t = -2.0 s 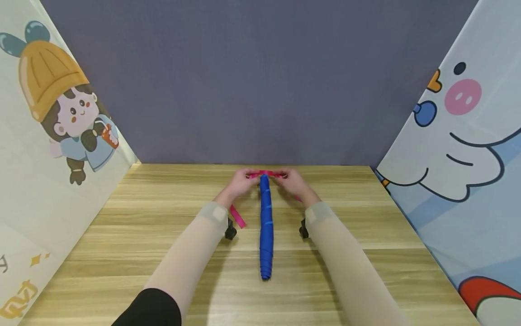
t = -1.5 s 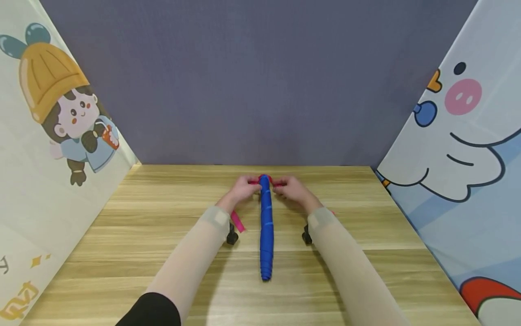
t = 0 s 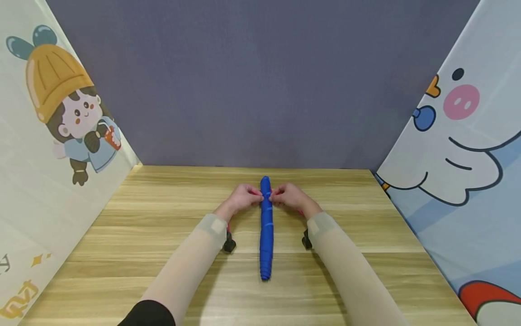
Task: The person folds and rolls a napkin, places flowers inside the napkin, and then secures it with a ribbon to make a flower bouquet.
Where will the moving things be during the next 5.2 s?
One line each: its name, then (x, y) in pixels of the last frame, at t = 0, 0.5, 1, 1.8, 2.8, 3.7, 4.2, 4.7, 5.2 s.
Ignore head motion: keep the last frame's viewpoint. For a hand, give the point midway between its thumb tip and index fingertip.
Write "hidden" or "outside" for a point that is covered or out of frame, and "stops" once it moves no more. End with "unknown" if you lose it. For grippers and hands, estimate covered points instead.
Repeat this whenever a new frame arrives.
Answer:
pink ribbon: (272, 193) (273, 200) (277, 203) (274, 202) (275, 212) (273, 215) (276, 227) (278, 232) (275, 223)
left hand: (265, 199) (265, 204) (265, 208) (265, 212) (266, 219) (264, 229) (266, 235) (265, 240) (256, 230)
right hand: (272, 200) (270, 204) (271, 208) (273, 212) (273, 220) (273, 229) (272, 236) (273, 242) (282, 238)

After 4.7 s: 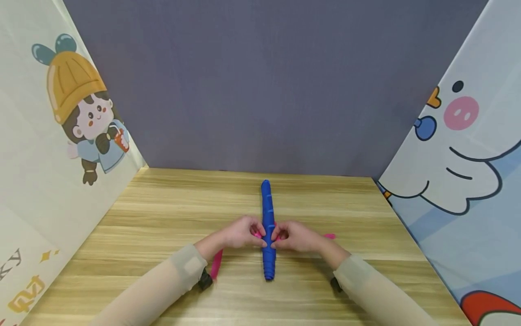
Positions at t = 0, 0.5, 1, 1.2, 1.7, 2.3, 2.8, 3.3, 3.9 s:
pink ribbon: (279, 235) (277, 226) stops
left hand: (266, 243) (258, 233) (249, 222) (247, 220) (242, 220) (237, 219) (233, 220) (222, 224) (217, 212)
right hand: (275, 246) (283, 242) (295, 227) (298, 223) (302, 222) (304, 224) (318, 227) (334, 227) (337, 218)

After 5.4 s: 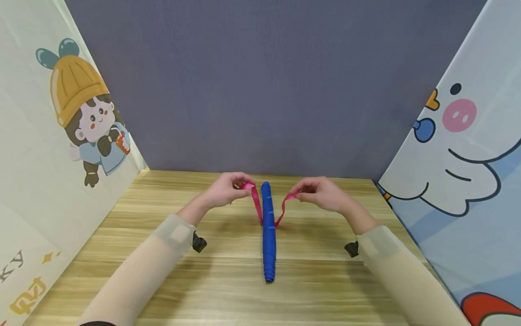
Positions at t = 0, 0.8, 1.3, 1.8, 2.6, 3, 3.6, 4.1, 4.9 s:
pink ribbon: (278, 222) (269, 201) (271, 206) (271, 207) (270, 209) (270, 212) (268, 216) stops
left hand: (255, 190) (275, 201) (274, 200) (273, 199) (263, 198) (255, 196) (248, 194) (246, 195) (246, 191)
right hand: (297, 197) (277, 198) (276, 195) (274, 199) (288, 208) (294, 207) (298, 201) (295, 193) (293, 189)

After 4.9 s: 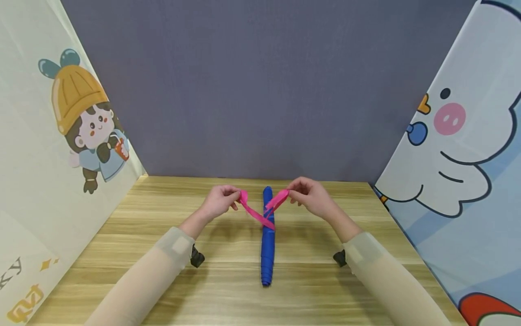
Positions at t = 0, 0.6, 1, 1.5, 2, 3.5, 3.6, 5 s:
left hand: (243, 194) (246, 196) (253, 201) (259, 200) (265, 194) (273, 221) (272, 220) (274, 224)

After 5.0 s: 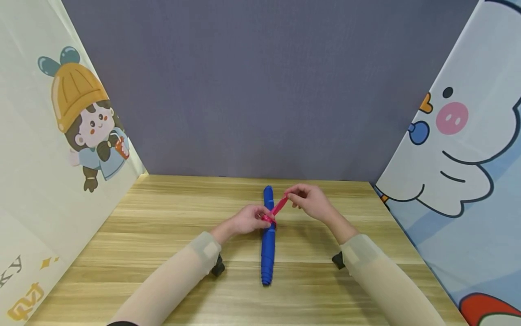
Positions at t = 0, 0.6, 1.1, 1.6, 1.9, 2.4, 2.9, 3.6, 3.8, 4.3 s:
left hand: (274, 224) (274, 220) (262, 214) (264, 218) (259, 219) (249, 217) (241, 220) (236, 231) (237, 236) (238, 242)
right hand: (288, 196) (290, 196) (298, 202) (299, 205) (301, 206) (306, 209) (308, 212) (308, 209) (307, 208) (305, 206)

